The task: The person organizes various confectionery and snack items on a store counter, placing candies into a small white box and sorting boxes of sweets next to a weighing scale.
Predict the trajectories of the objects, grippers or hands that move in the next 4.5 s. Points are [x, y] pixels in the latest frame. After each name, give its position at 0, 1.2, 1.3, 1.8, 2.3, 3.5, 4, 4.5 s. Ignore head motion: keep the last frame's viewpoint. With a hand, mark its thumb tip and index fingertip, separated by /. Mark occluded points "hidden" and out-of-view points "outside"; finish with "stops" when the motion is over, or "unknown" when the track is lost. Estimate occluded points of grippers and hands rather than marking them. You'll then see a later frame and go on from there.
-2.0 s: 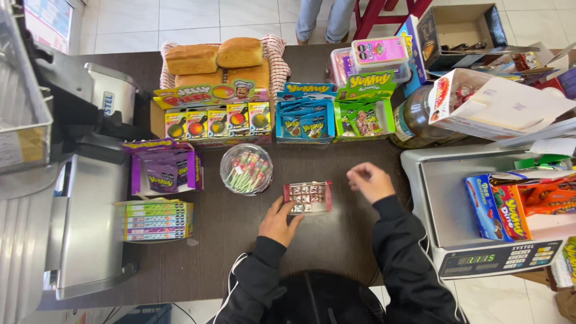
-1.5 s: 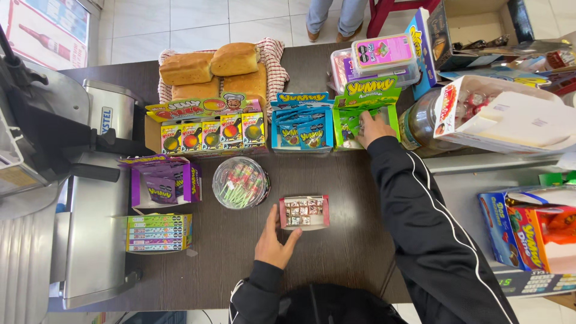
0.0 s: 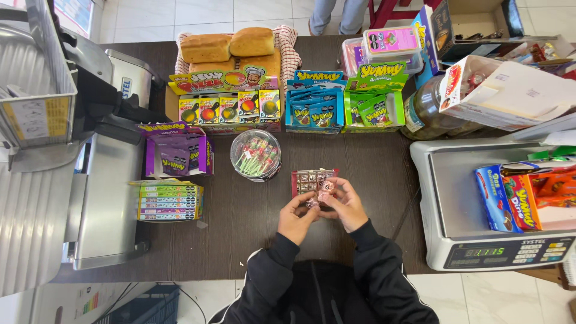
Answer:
small pink wrapped candy: [312, 203] [321, 191] [322, 191] [322, 194] hidden hidden hidden hidden
small pink wrapped candy: [327, 187] [340, 189] [340, 188] [340, 189] [340, 189] [320, 185] [303, 182] hidden
left hand: [318, 207]/[313, 191] [321, 194]/[323, 188] [320, 195]/[324, 190] [326, 194]/[329, 188] [320, 193]/[322, 191] [299, 191]/[289, 188] [291, 192]/[288, 187] [291, 192]/[289, 185]
right hand: [322, 195]/[328, 178] [339, 193]/[337, 179] [339, 193]/[337, 178] [340, 194]/[338, 180] [340, 193]/[339, 180] [320, 190]/[318, 176] [296, 185]/[296, 176] [294, 195]/[295, 181]

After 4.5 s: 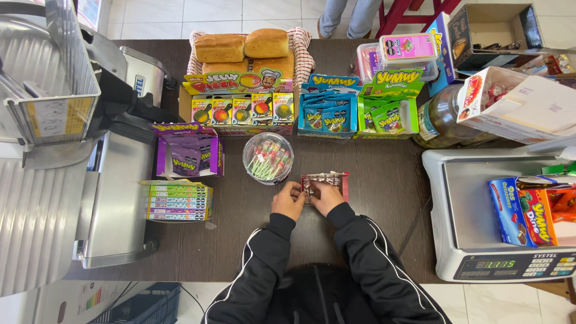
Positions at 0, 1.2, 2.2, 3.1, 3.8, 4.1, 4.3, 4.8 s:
left hand: [304, 195]/[301, 188] [305, 194]/[303, 188] [315, 196]/[309, 191] stops
right hand: [306, 198]/[306, 184] [312, 193]/[311, 186] [377, 127]/[382, 129] [356, 147]/[382, 129] [354, 137]/[356, 135] [365, 142]/[354, 141] [353, 139]/[354, 136] [352, 138]/[355, 134]

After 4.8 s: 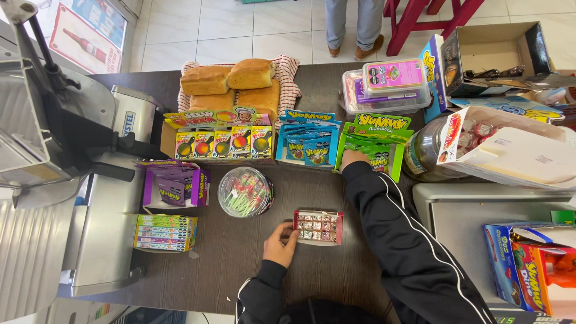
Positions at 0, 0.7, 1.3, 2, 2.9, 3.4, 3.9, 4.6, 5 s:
small pink wrapped candy: hidden [346, 159] [346, 160] [367, 177] [311, 222] [318, 217] [321, 219] [317, 223] [321, 220]
right hand: [343, 168]/[347, 163] [341, 167]/[342, 164] [343, 167]/[342, 163] [357, 161]/[357, 162] [308, 232]/[312, 229] [312, 221]/[320, 212] [319, 216]/[325, 216] [314, 230]/[317, 219] [320, 224]/[319, 217]

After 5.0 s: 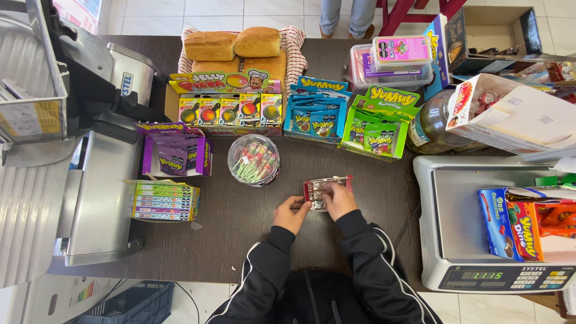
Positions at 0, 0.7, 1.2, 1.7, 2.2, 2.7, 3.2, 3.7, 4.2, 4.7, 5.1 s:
green Yummy gummy display box: [375, 127] [374, 125] [373, 126] [373, 126] [374, 130] [374, 132] [378, 139] [367, 143] [379, 124] stops
left hand: [311, 202]/[305, 198] [299, 207]/[300, 213] [298, 209]/[298, 214] [297, 208]/[298, 211] [303, 195]/[302, 197] [346, 157]/[346, 157] [342, 162]/[344, 158] [340, 160]/[337, 147] [330, 167]/[325, 157] [310, 196]/[301, 196] [310, 198]/[307, 196]
right hand: [325, 195]/[324, 188] [359, 151]/[372, 150] [355, 147]/[349, 148] [352, 140]/[344, 139] [383, 156]/[386, 154] [379, 154]/[377, 140] [390, 152]/[387, 149] [376, 178]/[370, 171] [379, 170]/[374, 163] [325, 203]/[324, 193] [324, 201]/[323, 195]

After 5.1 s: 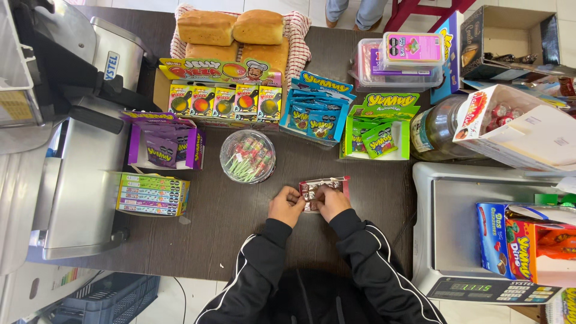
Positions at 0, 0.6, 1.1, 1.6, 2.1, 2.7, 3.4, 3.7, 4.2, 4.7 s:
small red and white candy box: [323, 193] [323, 193] [324, 191] [325, 190] [344, 202] [443, 225] [478, 224] [474, 222] [476, 226] [476, 226]
left hand: [302, 200]/[298, 198] [302, 199]/[299, 197] [305, 201]/[300, 186] [310, 197]/[303, 182] [323, 203]/[323, 187] [436, 204]/[440, 195] [460, 241]/[461, 192] [459, 244]/[466, 192] [438, 253]/[438, 212] [347, 228]/[346, 203]
right hand: [316, 202]/[316, 197] [318, 197]/[315, 191] [342, 190]/[347, 186] [342, 193]/[346, 189] [368, 215]/[373, 208] [460, 252]/[470, 254] [471, 270]/[467, 269] [475, 264]/[474, 258] [459, 273]/[456, 280] [369, 194]/[372, 183]

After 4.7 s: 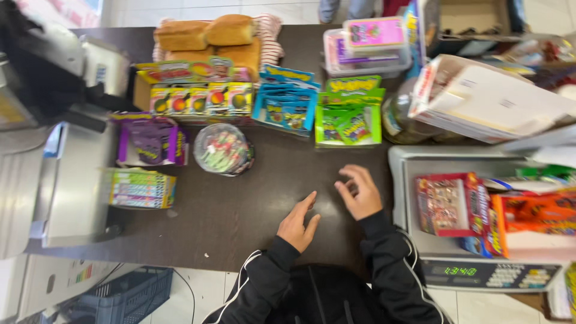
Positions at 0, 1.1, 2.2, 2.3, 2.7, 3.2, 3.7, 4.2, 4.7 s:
clear round lollipop tub: [223, 149] [228, 150] [370, 164] [370, 163] [371, 158] stops
left hand: [317, 217]/[314, 192] [220, 158]/[202, 143] [331, 138]/[328, 126] [330, 134]/[328, 126] [303, 136]/[303, 132] [232, 171]/[231, 165] [146, 213]/[145, 199] [166, 207]/[151, 202] [170, 202]/[154, 197]
right hand: [338, 182]/[341, 172] [226, 164]/[251, 142] [384, 173]/[387, 177] [386, 172]/[388, 175] [386, 168]/[388, 168] [368, 185]/[368, 182] [268, 196]/[278, 186] [237, 204]/[247, 198] [233, 204]/[243, 196]

